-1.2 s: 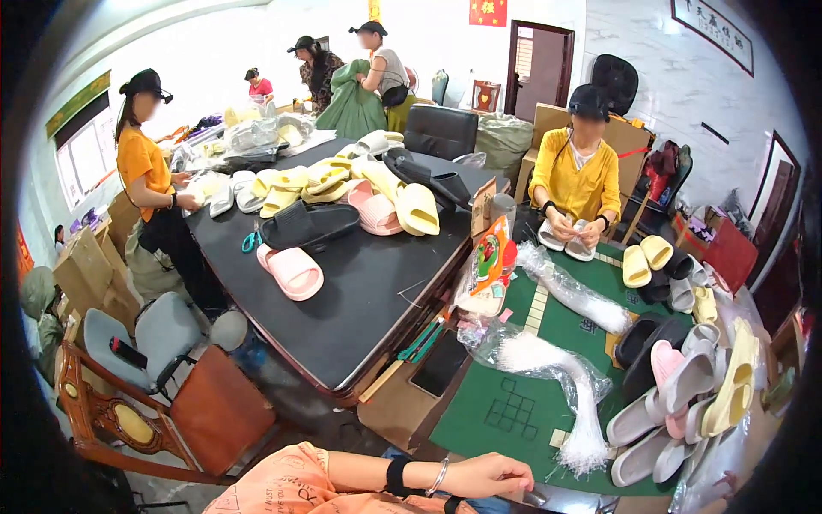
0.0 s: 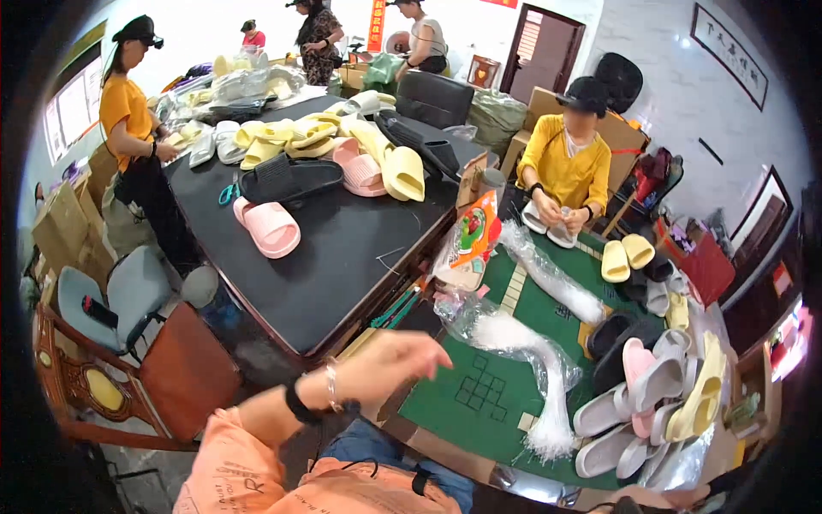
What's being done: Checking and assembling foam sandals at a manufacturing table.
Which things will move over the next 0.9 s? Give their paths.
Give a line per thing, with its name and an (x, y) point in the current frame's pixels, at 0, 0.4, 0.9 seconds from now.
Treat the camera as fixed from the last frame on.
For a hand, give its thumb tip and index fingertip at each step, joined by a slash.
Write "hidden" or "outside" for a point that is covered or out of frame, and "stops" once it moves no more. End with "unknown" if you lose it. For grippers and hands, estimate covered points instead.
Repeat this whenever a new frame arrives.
left hand: (435, 358)/(444, 369) (394, 170)/(396, 179) (390, 182)/(386, 179)
right hand: (639, 430)/(633, 417) (585, 440)/(589, 424) (536, 429)/(536, 419)

